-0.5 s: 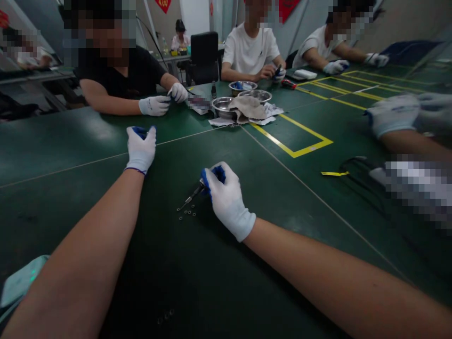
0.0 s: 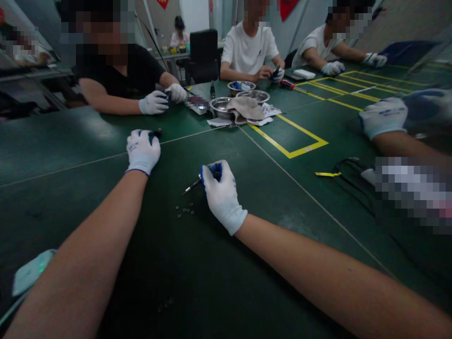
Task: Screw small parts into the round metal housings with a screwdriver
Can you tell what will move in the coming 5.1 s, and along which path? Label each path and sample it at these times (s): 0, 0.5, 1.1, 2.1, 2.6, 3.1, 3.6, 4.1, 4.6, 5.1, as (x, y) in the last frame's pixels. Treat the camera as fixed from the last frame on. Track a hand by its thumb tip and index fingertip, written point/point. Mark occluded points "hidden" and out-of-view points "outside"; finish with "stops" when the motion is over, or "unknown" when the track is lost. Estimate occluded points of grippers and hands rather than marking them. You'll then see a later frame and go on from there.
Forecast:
round metal housing with shaft: (203, 177) (214, 168) (214, 171) (197, 213) (197, 208) (195, 215) (192, 217) (195, 206) (202, 189) (204, 185)
left hand: (156, 140)/(154, 136) (179, 210)/(184, 203) (169, 199)/(174, 195) (195, 224)/(197, 223) (187, 217)/(194, 209) (188, 223)/(194, 223) (189, 223)/(192, 229) (183, 221)/(197, 215) (173, 208)/(185, 198) (182, 209)/(182, 204)
right hand: (201, 165)/(207, 173) (202, 163)/(211, 162) (204, 171)/(207, 162) (182, 221)/(189, 217) (185, 216)/(194, 214) (184, 222)/(191, 218) (183, 225)/(187, 224) (185, 212)/(188, 210) (198, 194)/(193, 190) (199, 192)/(196, 185)

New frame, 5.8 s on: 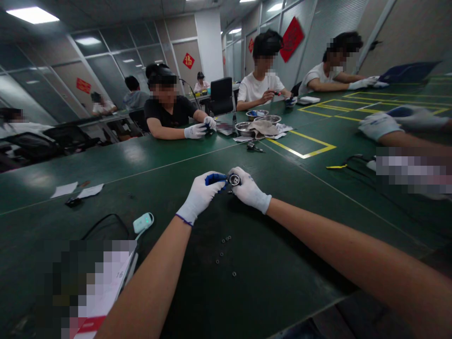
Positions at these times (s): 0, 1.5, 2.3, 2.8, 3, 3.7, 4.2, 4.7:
round metal housing with shaft: (234, 180) (239, 184) (237, 188) (238, 184) (241, 178) (244, 177) (242, 179) (245, 182)
left hand: (227, 183)/(226, 177) (233, 190)/(235, 192) (232, 193)/(231, 192) (230, 190)/(229, 188) (220, 186)/(222, 180) (227, 196)/(226, 194) (231, 180)/(230, 176) (239, 189)/(240, 191)
right hand: (233, 185)/(229, 181) (226, 193)/(229, 191) (225, 197)/(227, 196) (226, 193)/(227, 192) (232, 186)/(231, 184) (235, 186)/(233, 183) (233, 190)/(234, 186) (229, 191)/(234, 191)

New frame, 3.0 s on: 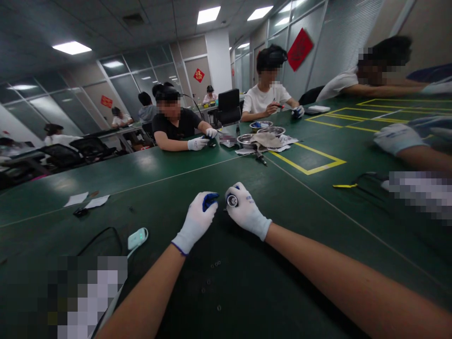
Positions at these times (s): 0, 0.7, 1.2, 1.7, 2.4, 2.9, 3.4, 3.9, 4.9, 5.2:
round metal housing with shaft: (232, 200) (233, 203) (230, 206) (228, 212) (225, 217) (225, 213) (215, 198) (205, 189) (213, 167) (213, 167)
round metal housing with shaft: (260, 156) (260, 156) (260, 156) (260, 156) (260, 156) (260, 156) (260, 156) (256, 156) (235, 191) (232, 195)
left hand: (216, 204)/(219, 197) (224, 213)/(224, 210) (225, 199)/(225, 194) (233, 208)/(234, 211) (233, 209)/(236, 214) (229, 205)/(228, 198) (220, 199)/(217, 186) (208, 199)/(203, 181) (227, 212)/(220, 200) (218, 207)/(219, 204)
right hand: (229, 204)/(227, 202) (231, 204)/(229, 201) (229, 208)/(229, 205) (224, 210)/(229, 210) (224, 215)/(227, 214) (226, 209)/(229, 208) (225, 200)/(227, 170) (253, 160)/(263, 149) (227, 187)/(234, 182) (225, 188)/(232, 186)

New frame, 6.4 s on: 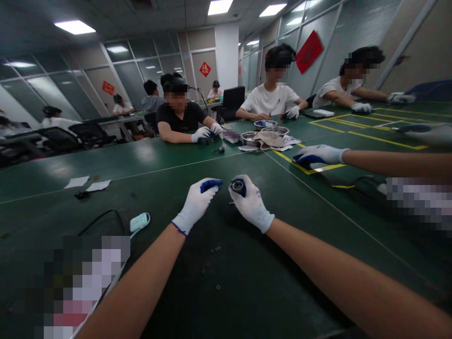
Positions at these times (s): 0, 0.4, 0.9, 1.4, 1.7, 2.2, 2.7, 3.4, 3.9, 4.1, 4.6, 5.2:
round metal housing with shaft: (238, 186) (237, 194) (236, 200) (236, 201) (235, 200) (239, 195) (238, 195) (235, 197) (236, 198) (234, 198) (232, 196) (234, 193)
left hand: (218, 189)/(221, 183) (228, 195)/(230, 192) (235, 202)/(236, 205) (233, 202)/(232, 200) (232, 201)/(230, 203) (231, 209)/(233, 201) (225, 207)/(229, 202) (226, 193)/(229, 189) (234, 199)/(233, 199) (235, 198)/(234, 199) (232, 198)/(229, 193) (223, 197)/(224, 190)
right hand: (229, 188)/(232, 184) (227, 197)/(231, 194) (227, 206)/(229, 200) (227, 206)/(230, 201) (227, 207)/(230, 202) (237, 196)/(234, 192) (235, 199)/(234, 195) (230, 200)/(230, 197) (230, 203)/(228, 197) (229, 203)/(228, 197) (230, 203)/(227, 196) (230, 196)/(231, 191)

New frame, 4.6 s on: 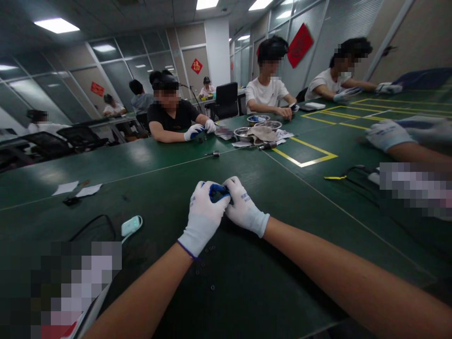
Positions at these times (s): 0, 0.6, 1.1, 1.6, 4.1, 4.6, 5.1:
round metal housing with shaft: (226, 193) (228, 191) (229, 191) (229, 195) (195, 166) stops
left hand: (225, 195)/(222, 191) (217, 195)/(217, 188) (217, 199)/(221, 196) (223, 197)/(226, 193) (196, 183)/(194, 180) (195, 174)/(191, 170) (194, 172)/(193, 169)

